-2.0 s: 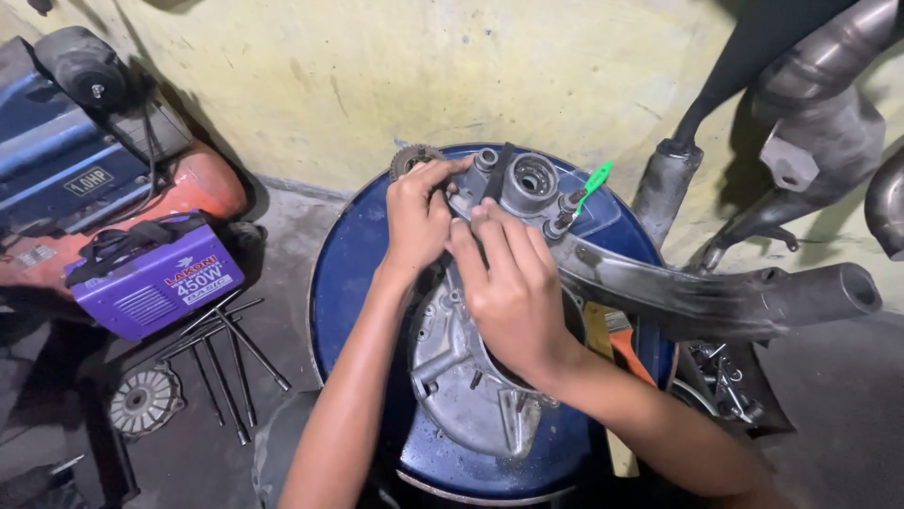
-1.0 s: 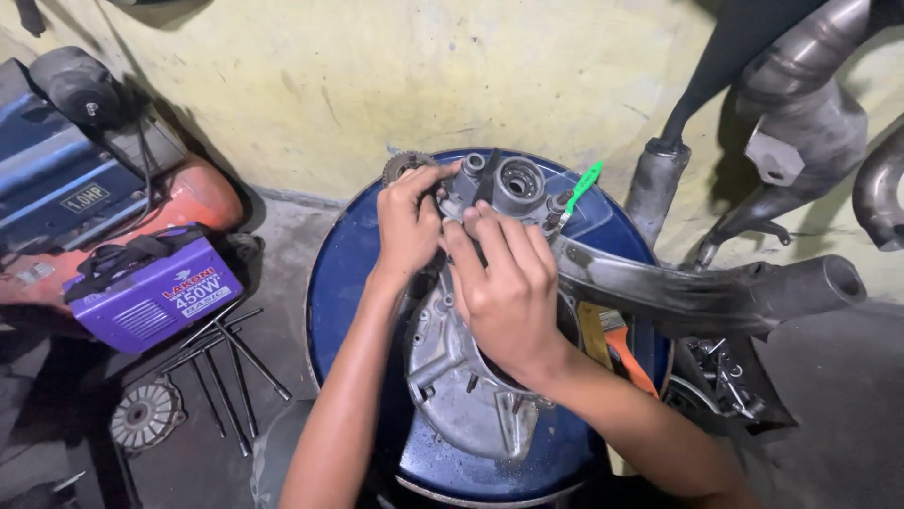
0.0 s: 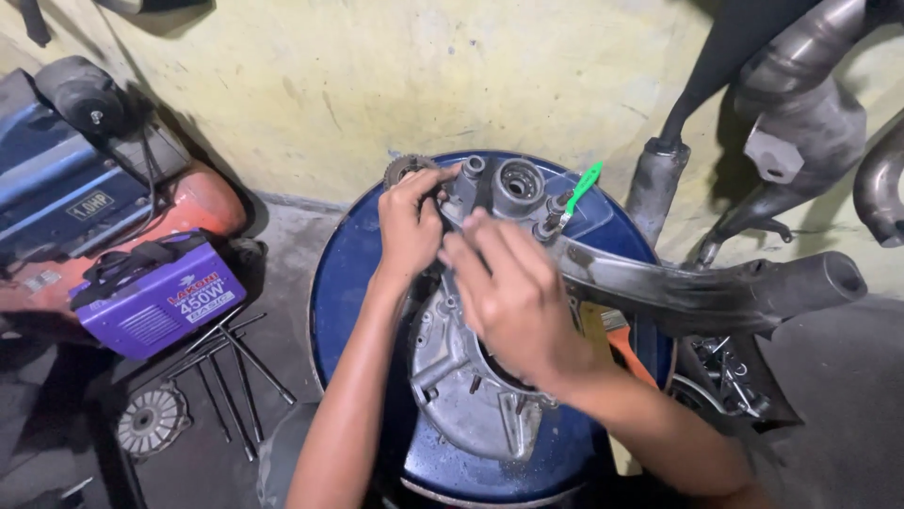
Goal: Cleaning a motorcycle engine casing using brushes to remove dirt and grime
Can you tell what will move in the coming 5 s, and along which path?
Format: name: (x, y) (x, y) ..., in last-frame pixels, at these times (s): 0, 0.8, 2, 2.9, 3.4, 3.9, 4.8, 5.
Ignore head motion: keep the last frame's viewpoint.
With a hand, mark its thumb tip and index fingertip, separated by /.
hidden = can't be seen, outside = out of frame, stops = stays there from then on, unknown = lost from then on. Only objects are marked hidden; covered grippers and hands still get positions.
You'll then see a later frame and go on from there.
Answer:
black wire brush: (480, 216) (490, 198) (489, 194) (475, 226) (460, 239) (479, 206) (481, 213) (465, 236)
right hand: (442, 251)/(444, 242) (466, 225)/(471, 221) (471, 224)/(471, 220) (439, 254)/(441, 254) (445, 272)/(432, 266) (452, 235)/(450, 227) (453, 241)/(452, 236) (442, 262)/(437, 260)

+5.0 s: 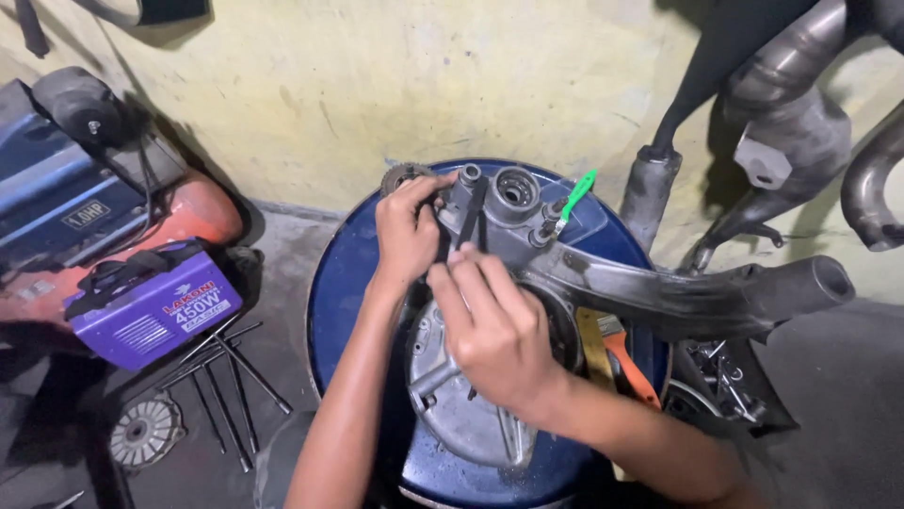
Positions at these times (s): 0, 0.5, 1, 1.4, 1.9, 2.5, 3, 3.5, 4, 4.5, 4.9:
black wire brush: (463, 243) (481, 222) (483, 213) (458, 246) (476, 218) (479, 214) (463, 243) (479, 218) (480, 231) (547, 151) (527, 137)
right hand: (441, 269)/(436, 267) (452, 250)/(456, 243) (457, 238)/(453, 239) (428, 278)/(425, 273) (449, 245)/(448, 242) (453, 244)/(456, 242) (436, 275)/(433, 273) (451, 246)/(454, 246) (453, 261)/(454, 256) (562, 156)/(551, 157) (581, 129)/(585, 100)

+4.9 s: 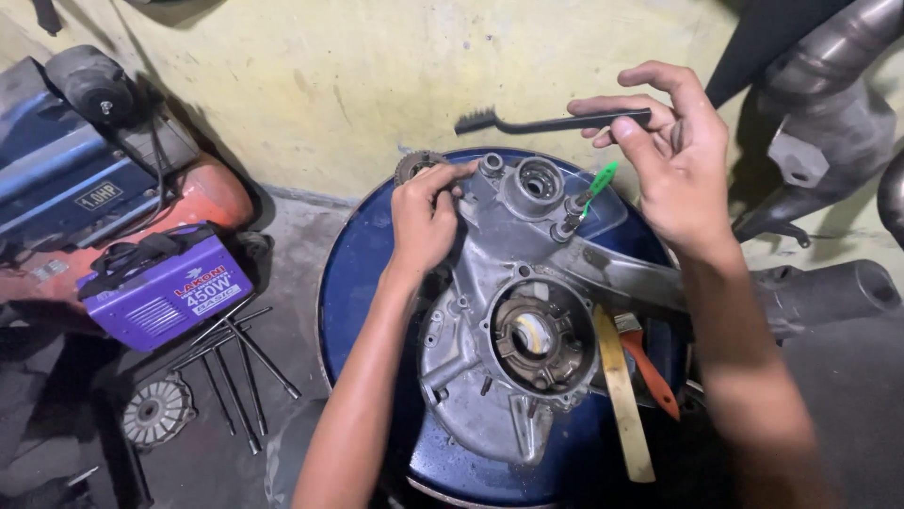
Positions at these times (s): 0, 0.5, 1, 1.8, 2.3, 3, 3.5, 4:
black wire brush: (555, 123) (611, 115) (591, 136) (548, 168) (617, 138) (638, 149) stops
left hand: (441, 196)/(476, 168) (475, 168)/(476, 188) (464, 164)/(478, 175) (461, 169)/(481, 171) (488, 177)/(479, 180) (496, 242)/(494, 187) (523, 235)/(497, 197) (509, 221)/(492, 198)
right hand: (615, 116)/(621, 84) (669, 88)/(677, 83) (628, 106)/(627, 106) (571, 148)/(574, 150) (636, 123)/(658, 141) (655, 134)/(682, 144) (660, 137)/(686, 143) (651, 139)/(685, 146)

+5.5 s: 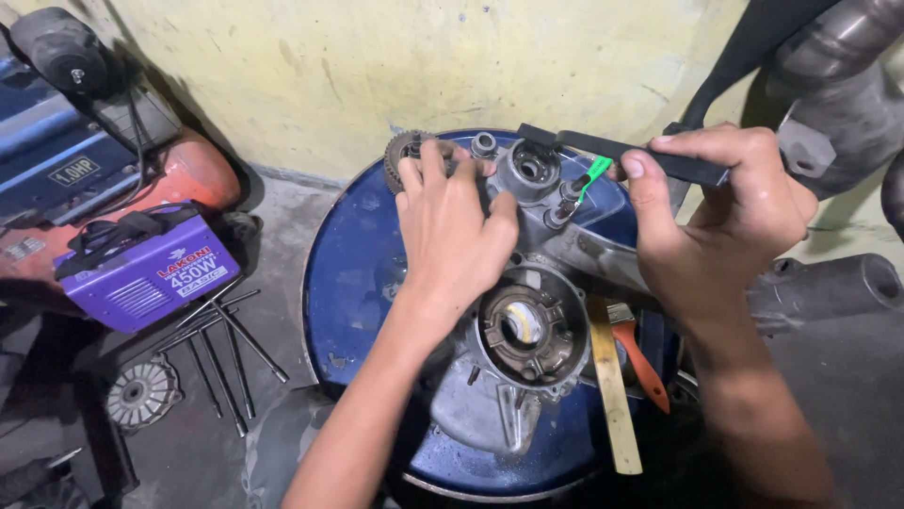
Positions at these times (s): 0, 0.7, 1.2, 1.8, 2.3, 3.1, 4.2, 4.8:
black wire brush: (621, 151) (618, 152) (619, 151) (617, 152) (618, 158) (576, 244) (588, 270) (594, 278)
left hand: (499, 199)/(490, 180) (501, 201)/(490, 183) (507, 205)/(490, 182) (499, 200)/(492, 180) (480, 196)/(490, 175) (471, 229)/(483, 181) (464, 245)/(449, 168) (498, 252)/(488, 193)
right hand: (633, 141)/(666, 147) (626, 144)/(660, 149) (626, 142)/(657, 146) (625, 146)/(658, 148) (631, 152)/(661, 156) (595, 265)/(612, 266) (620, 278)/(598, 264) (618, 285)/(602, 277)

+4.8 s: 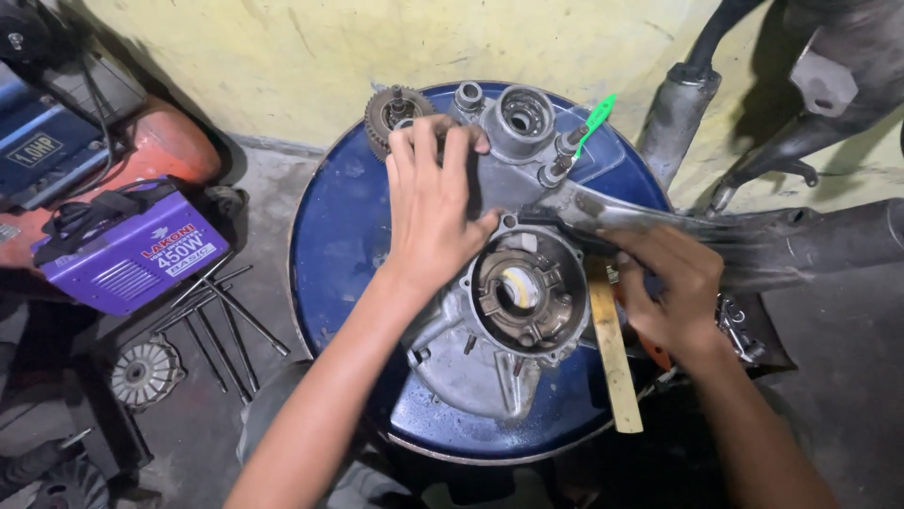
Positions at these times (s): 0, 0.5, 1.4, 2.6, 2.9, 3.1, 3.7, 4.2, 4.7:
left hand: (490, 216)/(476, 152) (488, 215)/(465, 144) (494, 203)/(435, 123) (490, 209)/(454, 121) (485, 216)/(458, 121) (498, 213)/(468, 133) (472, 207)/(423, 111) (510, 203)/(454, 119) (496, 202)/(453, 104)
right hand: (619, 247)/(602, 239) (628, 245)/(605, 233) (623, 249)/(602, 235) (621, 249)/(600, 236) (625, 249)/(606, 236) (625, 248)/(604, 234) (638, 246)/(615, 240) (624, 247)/(604, 239) (628, 250)/(607, 239)

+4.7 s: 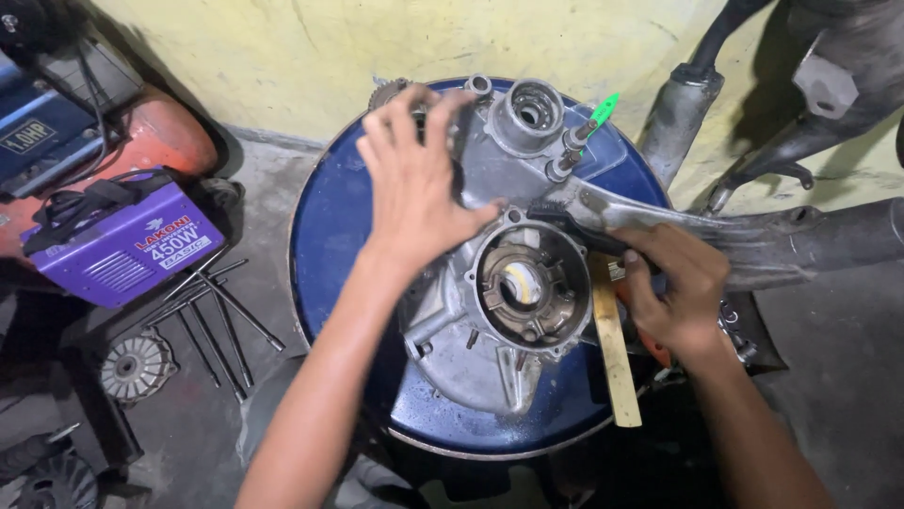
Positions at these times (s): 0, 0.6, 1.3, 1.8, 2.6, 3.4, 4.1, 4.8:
left hand: (501, 197)/(462, 96) (514, 196)/(480, 112) (474, 233)/(465, 125) (463, 204)/(457, 154) (440, 260)/(489, 235) (500, 273)/(505, 228) (486, 282)/(493, 230) (478, 270)/(482, 238)

